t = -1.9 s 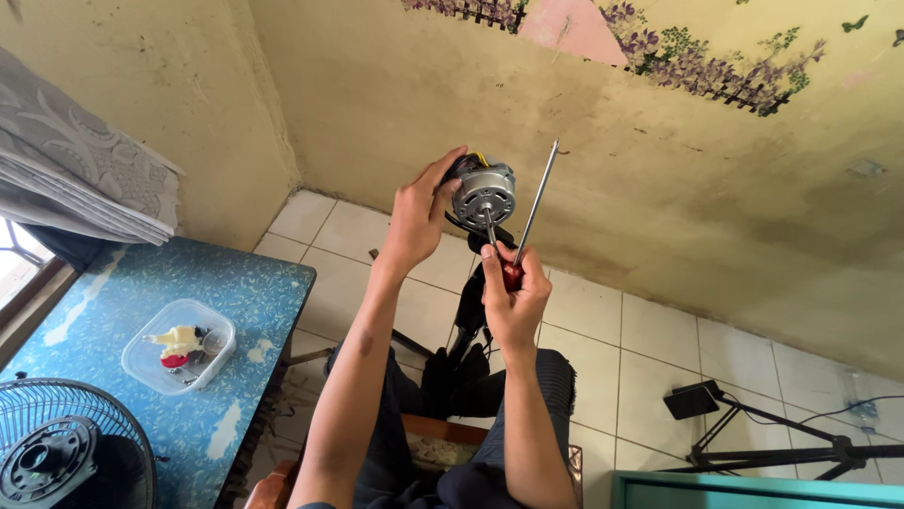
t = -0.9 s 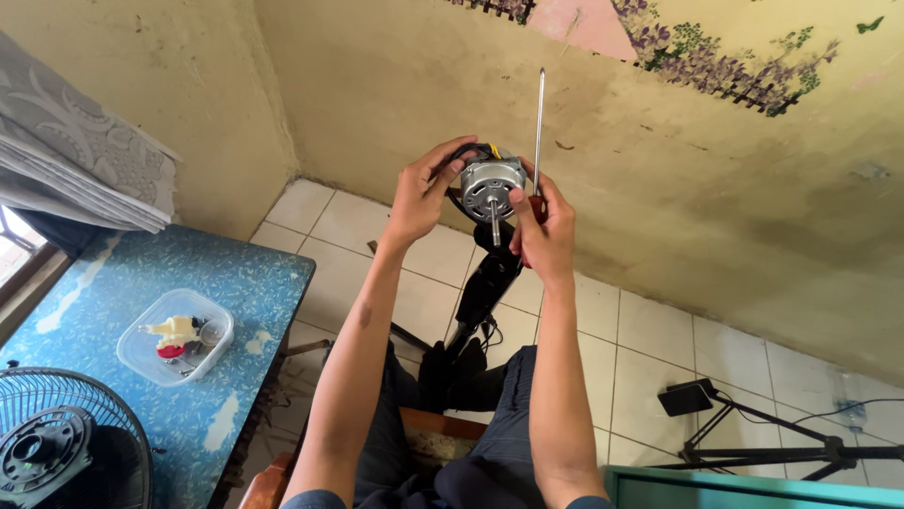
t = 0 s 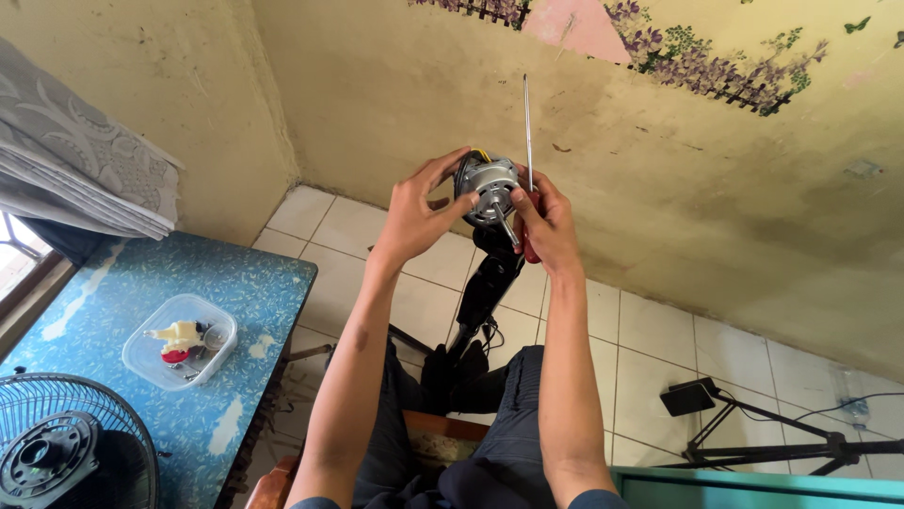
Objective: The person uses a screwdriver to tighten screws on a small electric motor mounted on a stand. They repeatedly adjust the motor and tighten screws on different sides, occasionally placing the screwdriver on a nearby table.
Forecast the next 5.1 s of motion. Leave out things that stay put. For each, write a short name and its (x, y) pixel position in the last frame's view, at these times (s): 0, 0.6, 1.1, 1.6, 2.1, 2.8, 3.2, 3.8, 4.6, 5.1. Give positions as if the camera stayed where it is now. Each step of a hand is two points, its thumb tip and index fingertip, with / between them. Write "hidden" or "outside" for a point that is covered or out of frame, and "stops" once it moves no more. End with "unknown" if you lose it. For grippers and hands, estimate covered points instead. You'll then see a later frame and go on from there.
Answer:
red-handled screwdriver: (530, 170) (541, 171) (533, 176) (535, 177) (559, 195) (555, 219) (564, 229) (564, 224) (574, 215) (565, 212)
left hand: (474, 200)/(466, 150) (469, 212)/(472, 151) (456, 216)/(461, 157) (459, 215)/(455, 160) (460, 213)/(451, 171) (484, 203)/(479, 165) (494, 216)/(472, 166) (477, 215)/(488, 168) (484, 210)/(460, 161) (490, 204)/(462, 171)
right hand: (514, 190)/(510, 171) (508, 197)/(518, 180) (517, 188)/(510, 183) (518, 187)/(510, 189) (531, 227)/(528, 208) (500, 250)/(535, 220) (512, 241)/(554, 217) (521, 237)/(539, 227) (521, 235)/(555, 225) (520, 237)/(542, 226)

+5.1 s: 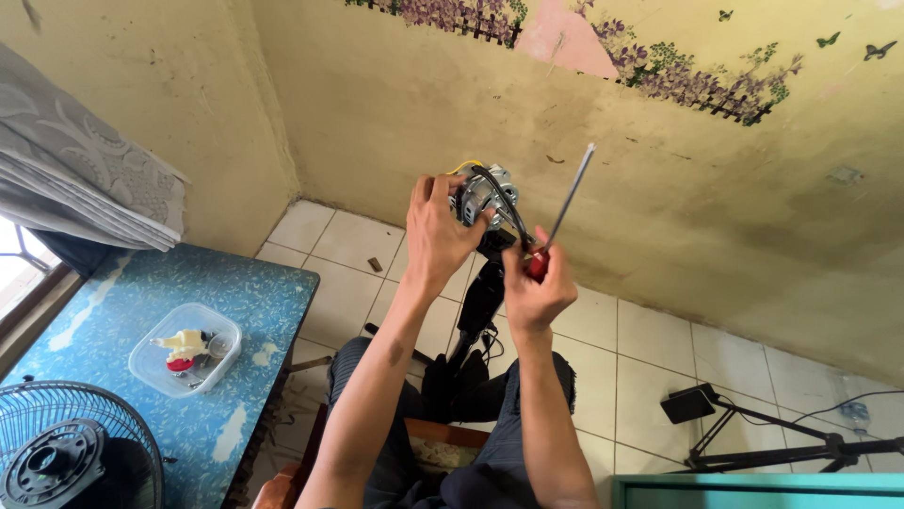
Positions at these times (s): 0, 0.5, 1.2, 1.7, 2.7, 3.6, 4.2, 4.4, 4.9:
red-handled screwdriver: (561, 216) (553, 207) (536, 214) (572, 201) (567, 191) (579, 219) (582, 237) (589, 245) (539, 257)
silver electric fan motor: (484, 197) (483, 194) (487, 195) (492, 196) (506, 197) (512, 209) (500, 202) (504, 196) (483, 194)
left hand: (490, 211)/(462, 179) (486, 208)/(459, 177) (486, 211)/(466, 175) (480, 211)/(474, 167) (502, 218)/(510, 161) (516, 224)/(530, 181) (520, 233)/(516, 171) (499, 231)/(489, 175) (446, 241)/(438, 205)
right hand: (519, 241)/(539, 230) (522, 243)/(531, 234) (507, 248)/(512, 239) (546, 222)/(548, 224) (552, 194)/(540, 208) (551, 241)/(555, 244) (550, 256)/(552, 251) (559, 257)/(559, 256) (507, 270)/(506, 281)

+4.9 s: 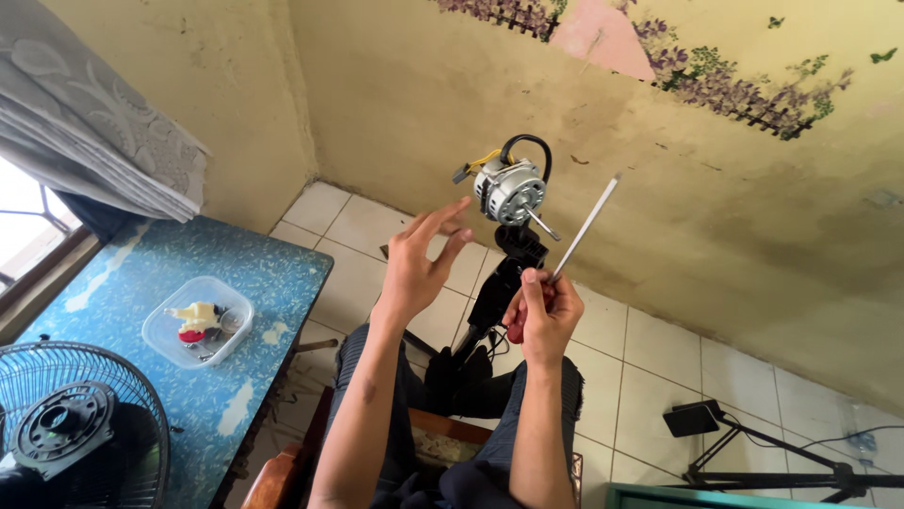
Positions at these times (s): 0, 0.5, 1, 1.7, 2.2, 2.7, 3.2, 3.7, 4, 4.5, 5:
red-handled screwdriver: (564, 260) (436, 235) (265, 270) (232, 295) (226, 297) (226, 300) (225, 300) (228, 299) (260, 270) (428, 231) (547, 246)
small metal screw: hidden hidden hidden hidden hidden hidden hidden hidden (240, 302) (360, 279) (501, 252)
left hand: (471, 237)/(465, 200) (371, 250)/(365, 237) (219, 313)/(210, 302) (230, 336)/(234, 333) (237, 329)/(244, 333) (241, 332)/(247, 331) (238, 331)/(240, 330) (217, 339)/(224, 339) (231, 307)/(235, 300) (374, 253)/(379, 240) (492, 252)/(495, 237)
right hand: (530, 271)/(527, 282) (408, 258)/(403, 260) (262, 295)/(259, 287) (246, 315)/(243, 308) (244, 313)/(237, 308) (243, 314)/(238, 311) (242, 315)/(237, 313) (232, 317)/(235, 309) (245, 300)/(250, 300) (397, 255)/(395, 258) (504, 262)/(504, 260)

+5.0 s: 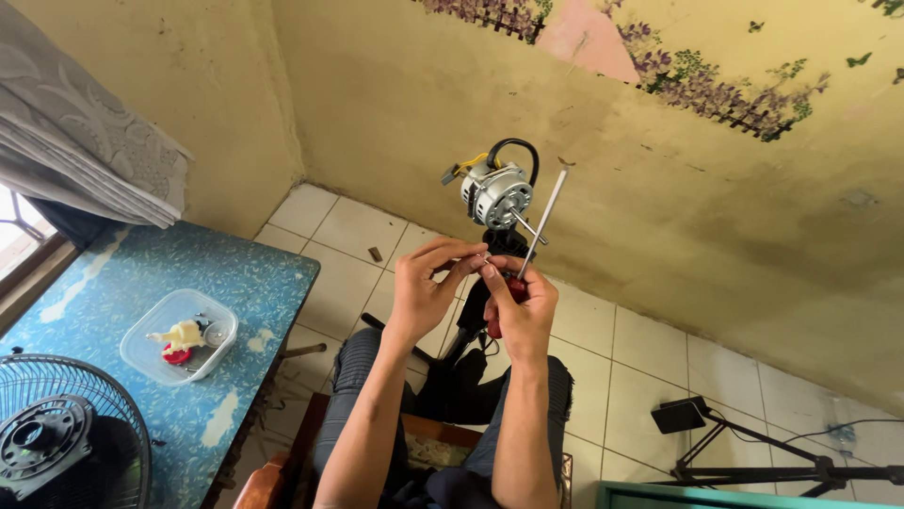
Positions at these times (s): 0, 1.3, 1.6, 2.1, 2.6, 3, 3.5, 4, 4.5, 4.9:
red-handled screwdriver: (531, 252) (553, 247) (557, 246) (561, 241) (566, 237) (566, 225) (574, 213) (553, 154) (535, 143) (535, 150)
small metal screw: (486, 259) hidden hidden (521, 249) (522, 245) (522, 235) (529, 230) hidden hidden hidden
left hand: (477, 258)/(479, 244) (501, 254)/(505, 242) (505, 254)/(508, 241) (511, 246)/(510, 240) (515, 239)/(517, 234) (514, 227)/(515, 220) (525, 218)/(528, 211) (504, 147)/(510, 141) (496, 153)/(510, 144) (490, 153)/(505, 149)
right hand: (489, 268)/(489, 266) (525, 258)/(517, 261) (522, 264)/(519, 262) (525, 256)/(528, 250) (526, 253)/(532, 249) (524, 241)/(527, 235) (538, 231)/(541, 231) (531, 184)/(534, 187) (521, 176)/(524, 181) (517, 171)/(516, 178)

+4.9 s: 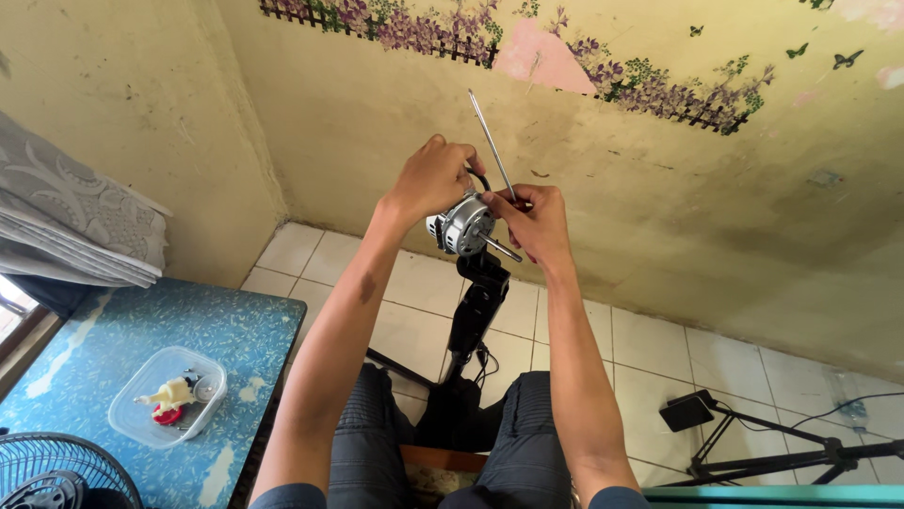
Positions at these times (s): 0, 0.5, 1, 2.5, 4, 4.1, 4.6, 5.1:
red-handled screwdriver: (503, 173) (507, 179) (506, 176) (547, 214) (554, 212) (559, 210) (522, 198) (512, 217)
silver electric fan motor: (462, 223) (466, 226) (467, 226) (481, 226) stops
left hand: (460, 181)/(475, 175) (470, 185)/(483, 181) (474, 185)/(481, 182) (500, 241)/(497, 224) (500, 243)/(476, 224) (497, 247)/(476, 224) stops
right hand: (488, 195)/(488, 202) (490, 200)/(491, 207) (487, 194)/(483, 191) (515, 231)/(512, 228) (520, 231)/(515, 233) (524, 229)/(519, 230) (509, 221)/(510, 221) (503, 229)/(508, 228)

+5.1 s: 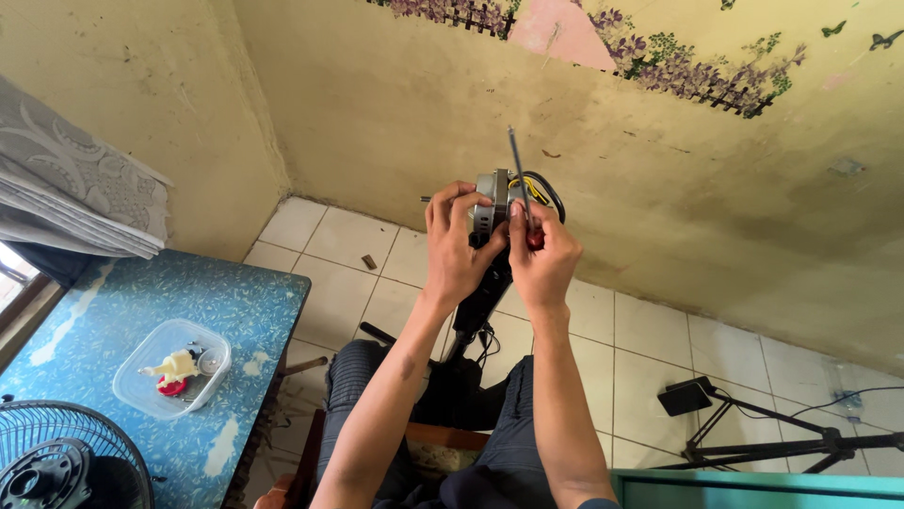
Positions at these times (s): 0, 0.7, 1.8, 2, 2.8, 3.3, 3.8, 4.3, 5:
red-handled screwdriver: (524, 195) (526, 190) (547, 183) (544, 181) (539, 182) (537, 179) (550, 173) (553, 175) (560, 207)
right hand: (514, 207)/(519, 207) (514, 211)/(517, 199) (521, 204)/(523, 196) (519, 201)/(522, 200) (518, 205)/(517, 198) (516, 204)/(515, 197) (523, 189)/(528, 195) (512, 199)/(525, 199) (523, 207)/(525, 199)

